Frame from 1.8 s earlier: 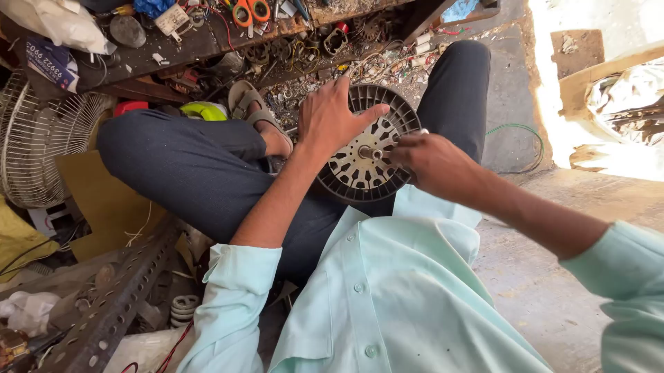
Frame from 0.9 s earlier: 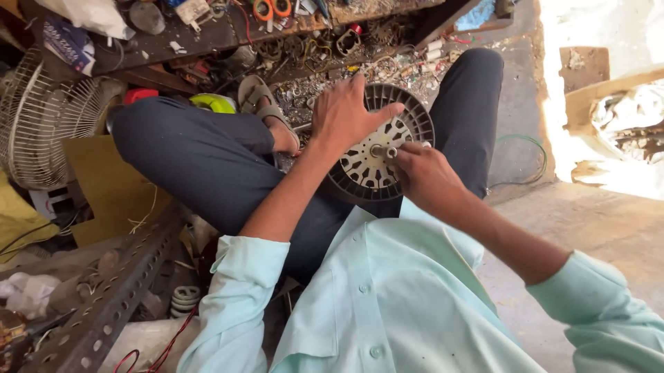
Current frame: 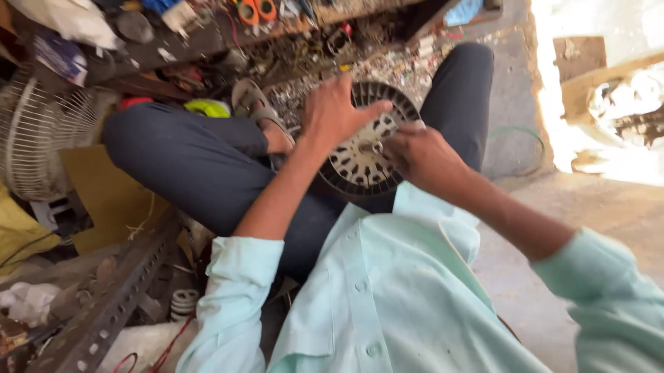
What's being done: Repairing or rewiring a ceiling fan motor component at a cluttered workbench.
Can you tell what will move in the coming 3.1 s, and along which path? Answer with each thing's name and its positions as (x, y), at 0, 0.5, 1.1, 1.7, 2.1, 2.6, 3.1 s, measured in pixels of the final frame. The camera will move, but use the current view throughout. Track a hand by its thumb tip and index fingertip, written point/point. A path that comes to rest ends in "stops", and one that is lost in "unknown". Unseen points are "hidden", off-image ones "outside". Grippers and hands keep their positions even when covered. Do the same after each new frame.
slotted metal stator with shaft: (364, 150) (361, 146) (362, 147) (363, 144) (363, 139) stops
black ribbed plastic spool: (365, 141) (365, 136) (363, 136) (364, 135) (369, 129) stops
left hand: (391, 108)/(345, 88) (388, 103)/(342, 81) (386, 103)/(342, 79) (387, 99)/(344, 90) (386, 97)/(346, 77) (382, 90)/(345, 74) (381, 92)/(343, 75)
right hand: (389, 157)/(386, 150) (405, 163)/(384, 150) (403, 151)/(389, 142) (421, 149)/(415, 142) (417, 135)/(416, 127) (416, 145)/(409, 130) (411, 176)/(402, 155)

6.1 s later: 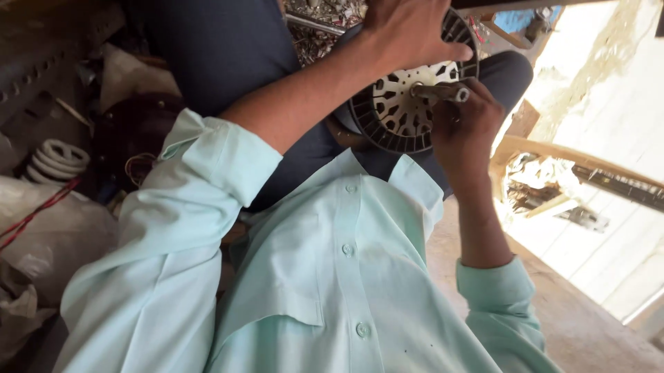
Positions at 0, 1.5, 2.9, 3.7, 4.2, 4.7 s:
slotted metal stator with shaft: (415, 93) (416, 92) (416, 76) (405, 96) (396, 78) outside
black ribbed plastic spool: (413, 85) (412, 84) (389, 99) (399, 92) (425, 115) (425, 115)
left hand: (463, 56)/(433, 10) (461, 56)/(423, 7) (457, 10)/(417, 7) (470, 17)/(438, 2) (463, 118)/(464, 106) outside
right hand: (443, 101)/(433, 90) (444, 111)/(433, 106) outside (461, 65)/(448, 52) unknown

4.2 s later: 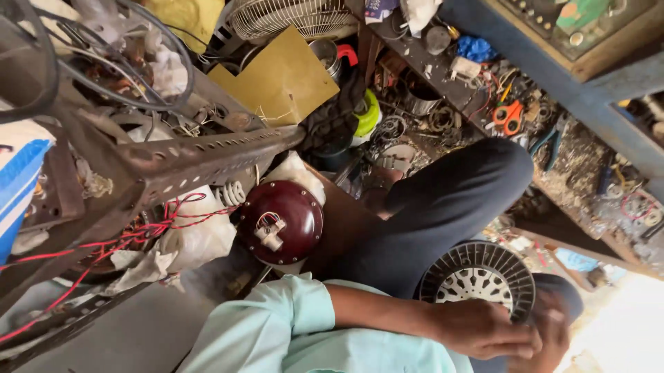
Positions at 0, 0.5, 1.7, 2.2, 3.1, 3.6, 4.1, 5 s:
slotted metal stator with shaft: (474, 294) (363, 112) (322, 132) (324, 124) (313, 99) (319, 104) (352, 109) (346, 120)
dark grey rag: (334, 119) hidden (375, 123) (354, 128) (358, 133) (380, 132) (385, 126) (403, 140)
left hand: (522, 354)/(524, 344) (293, 96)/(310, 111) (227, 78)/(258, 96) (254, 79)/(274, 101) (246, 74)/(266, 96) (258, 76)/(276, 100) (276, 72)/(290, 99) (283, 61)/(299, 88)

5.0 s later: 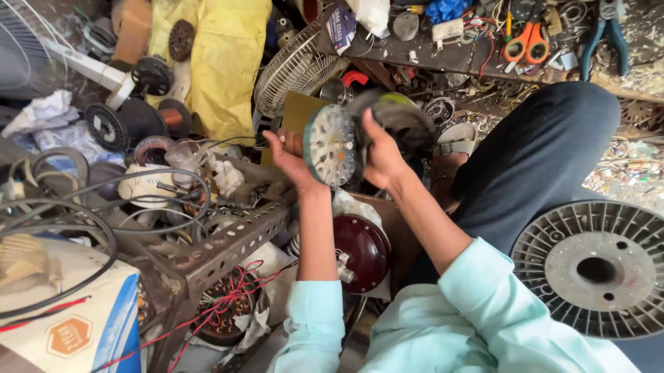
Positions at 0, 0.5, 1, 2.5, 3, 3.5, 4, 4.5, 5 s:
slotted metal stator with shaft: (332, 145) (343, 120) (320, 145) (347, 170) (315, 161) (313, 160) (322, 172) (331, 186) (332, 188)
dark grey rag: (399, 126) (395, 113) (385, 140) (373, 141) (368, 152) (364, 169) (372, 151) (372, 163) (381, 164)
left hand: (255, 135)/(278, 146) (313, 128)/(314, 116) (285, 146)/(314, 116) (331, 159)/(329, 139) (303, 165)/(305, 143) (286, 163)/(309, 133) (292, 160)/(322, 135) (301, 170)/(325, 154) (301, 169)/(334, 143)
right hand: (359, 117)/(338, 117) (356, 129)/(364, 115) (365, 146)/(364, 146) (393, 121)/(378, 120) (327, 194)/(340, 196) (324, 227)/(348, 222) (329, 203)/(343, 169) (326, 215)/(347, 181) (362, 193)/(356, 178)

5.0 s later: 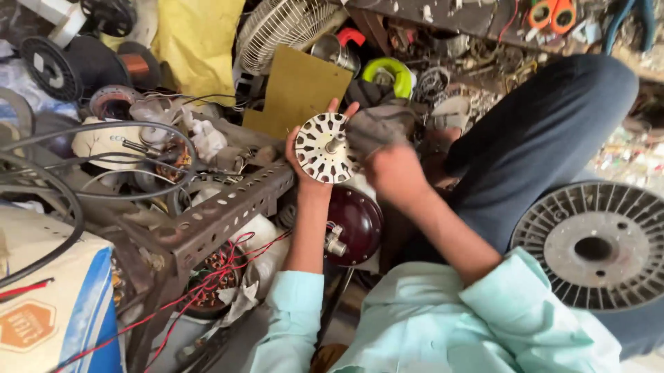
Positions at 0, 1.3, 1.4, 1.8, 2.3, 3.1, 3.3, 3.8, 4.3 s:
slotted metal stator with shaft: (327, 148) (325, 139) (319, 135) (312, 158) (421, 188) (618, 246) (610, 231) (630, 231) (630, 231)
dark grey rag: (380, 126) (380, 98) (384, 102) (379, 119) stops
left hand: (293, 126)/(331, 100) (291, 111)/(325, 104) (280, 108)/(326, 92) (255, 155)/(297, 94) (352, 182)/(412, 122) (598, 244)/(605, 224) (580, 230)/(581, 207) (393, 137)/(395, 92) (354, 161)/(310, 122)
right hand: (358, 156)/(354, 139) (356, 139)/(366, 121) (375, 106)/(371, 101) (345, 119)/(339, 122) (528, 265)/(543, 210) outside (660, 247)/(661, 224) (447, 130)/(418, 88) (354, 167)/(305, 147)

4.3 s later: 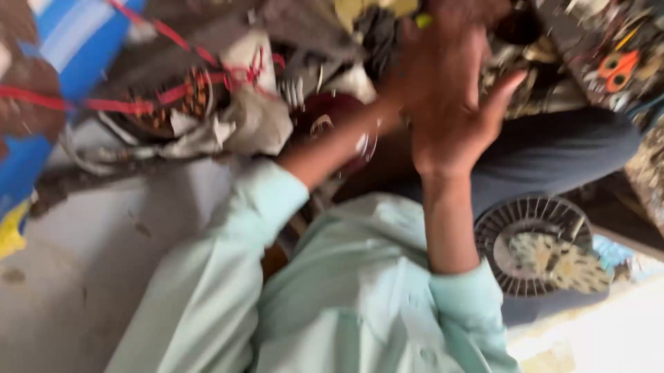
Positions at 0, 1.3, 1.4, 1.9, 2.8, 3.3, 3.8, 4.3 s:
maroon fan motor housing: (332, 133) (354, 162) (353, 162) (354, 166) (356, 175) stops
white plastic bag: (353, 83) (391, 110) (394, 111) (402, 112) (394, 97) (418, 117) (409, 116) (395, 118)
left hand: (486, 74)/outside (388, 98)/(389, 84) (391, 91)/(393, 80) (418, 69)/(418, 59) (380, 89)/(387, 75) (397, 106)/(409, 91) (426, 87)/(435, 62) (402, 28)/(422, 27)
right hand: (506, 70)/(462, 16) (339, 188)/(343, 169) (336, 190)/(339, 172) (343, 187)/(338, 170) (392, 137)/(393, 131) (391, 124)/(388, 114) (391, 122)/(390, 120) (413, 119)/(421, 111)

